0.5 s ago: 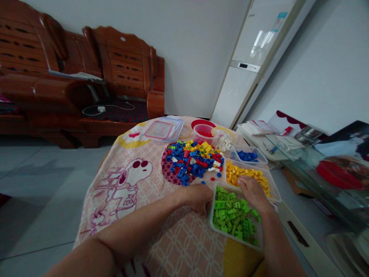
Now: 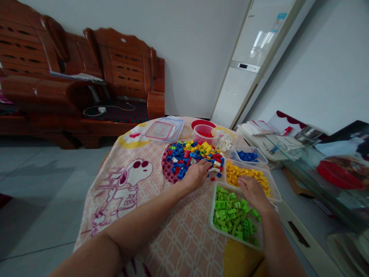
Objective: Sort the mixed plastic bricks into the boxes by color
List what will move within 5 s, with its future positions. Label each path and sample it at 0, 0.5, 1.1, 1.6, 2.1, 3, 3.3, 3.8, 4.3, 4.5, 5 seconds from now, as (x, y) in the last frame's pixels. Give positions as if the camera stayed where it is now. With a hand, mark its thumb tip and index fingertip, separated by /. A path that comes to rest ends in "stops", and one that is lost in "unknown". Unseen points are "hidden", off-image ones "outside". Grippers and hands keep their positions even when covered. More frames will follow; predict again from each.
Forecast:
clear box of green bricks: (237, 216) (237, 216) (237, 216) (237, 216) (245, 219) (251, 222) (253, 223) (257, 224) stops
left hand: (209, 173)/(212, 168) (213, 177)/(213, 179) (206, 170)/(209, 170) (222, 182)/(220, 181) (225, 196)/(226, 184) (233, 200)/(231, 184) (226, 188)/(225, 178) (227, 199)/(222, 204) (223, 188)/(229, 183) (222, 191)/(230, 181) (224, 192)/(229, 180)
right hand: (239, 180)/(238, 188) (239, 180)/(238, 187) (239, 180)/(238, 187) (239, 180)/(238, 187) (247, 186)/(243, 190) (251, 190)/(254, 199) (252, 191)/(254, 200) (245, 174)/(242, 179) (240, 176)/(238, 180) stops

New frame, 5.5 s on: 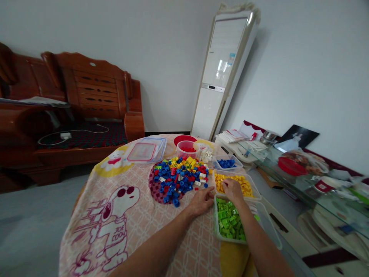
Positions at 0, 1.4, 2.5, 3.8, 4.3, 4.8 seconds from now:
left hand: (212, 202)/(215, 188) (221, 200)/(214, 188) (218, 194)/(216, 190) (218, 196)/(219, 194) unknown
right hand: (224, 183)/(223, 187) (233, 190)/(231, 192) (217, 166)/(215, 169) (202, 167)/(199, 165) (185, 153)/(186, 153) (183, 154)/(184, 155)

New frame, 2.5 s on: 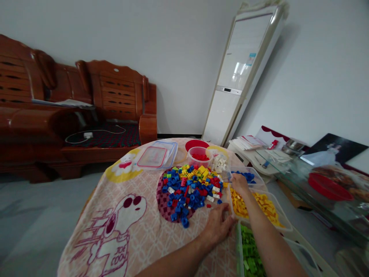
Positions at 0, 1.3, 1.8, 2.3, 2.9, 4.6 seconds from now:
right hand: (233, 178)/(231, 180) (217, 179)/(212, 176) (198, 161)/(198, 161) (195, 161)/(196, 162) (216, 166)/(213, 163) (216, 164)/(216, 166)

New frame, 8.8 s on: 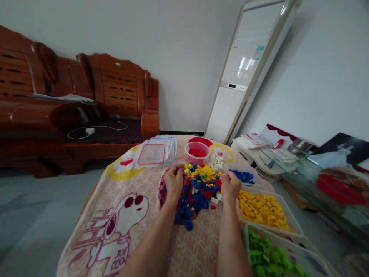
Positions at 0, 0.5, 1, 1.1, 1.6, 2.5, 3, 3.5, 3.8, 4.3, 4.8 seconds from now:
left hand: (183, 170)/(186, 166) (178, 169)/(181, 166) (171, 167)/(173, 163) (166, 167)/(168, 163) (169, 169)/(169, 165) (170, 172)/(171, 167) (171, 172)/(173, 167) stops
right hand: (226, 173)/(222, 169) (222, 176)/(218, 172) (232, 174)/(229, 171) (234, 175)/(230, 173) (221, 173)/(217, 175) (235, 174)/(231, 170) (227, 179)/(224, 177) (227, 187)/(222, 184) (229, 180)/(224, 177) (229, 187)/(224, 186) (226, 189)/(221, 188)

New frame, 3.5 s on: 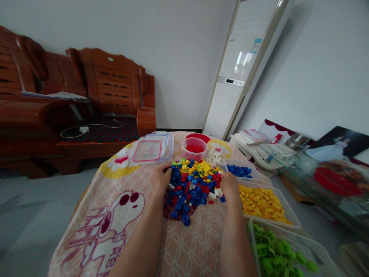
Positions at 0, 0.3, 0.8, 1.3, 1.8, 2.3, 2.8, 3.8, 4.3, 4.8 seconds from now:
small blue brick: hidden hidden hidden hidden hidden hidden hidden hidden (218, 173) (204, 171)
left hand: (169, 170)/(172, 165) (169, 170)/(172, 165) (169, 169)/(172, 165) (169, 169)/(172, 165) (170, 169)/(172, 165) (170, 169)/(172, 165) (170, 169)/(172, 165) (170, 169)/(172, 165) (170, 169)/(172, 164) (201, 172)/(202, 167)
right hand: (225, 183)/(220, 180) (227, 176)/(221, 173) (227, 183)/(222, 182) (223, 185)/(218, 184) (222, 179)/(217, 180) (219, 175)/(217, 176) (217, 172)/(219, 173) (224, 175)/(219, 169) (220, 174)/(216, 170) (206, 172)/(204, 168)

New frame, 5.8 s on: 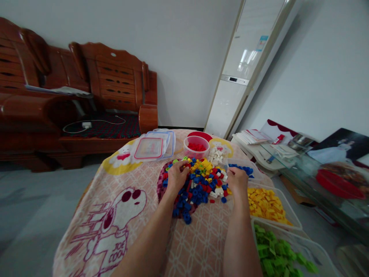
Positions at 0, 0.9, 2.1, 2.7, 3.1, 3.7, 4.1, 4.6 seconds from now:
small white brick: hidden hidden hidden (218, 175) (221, 163) hidden hidden hidden
right hand: (230, 171)/(226, 170) (226, 174)/(223, 179) (216, 190)/(220, 189) (219, 174)/(218, 175) (222, 165)/(224, 160) (221, 179)/(219, 181) (221, 191)/(216, 191) (218, 190)/(216, 191)

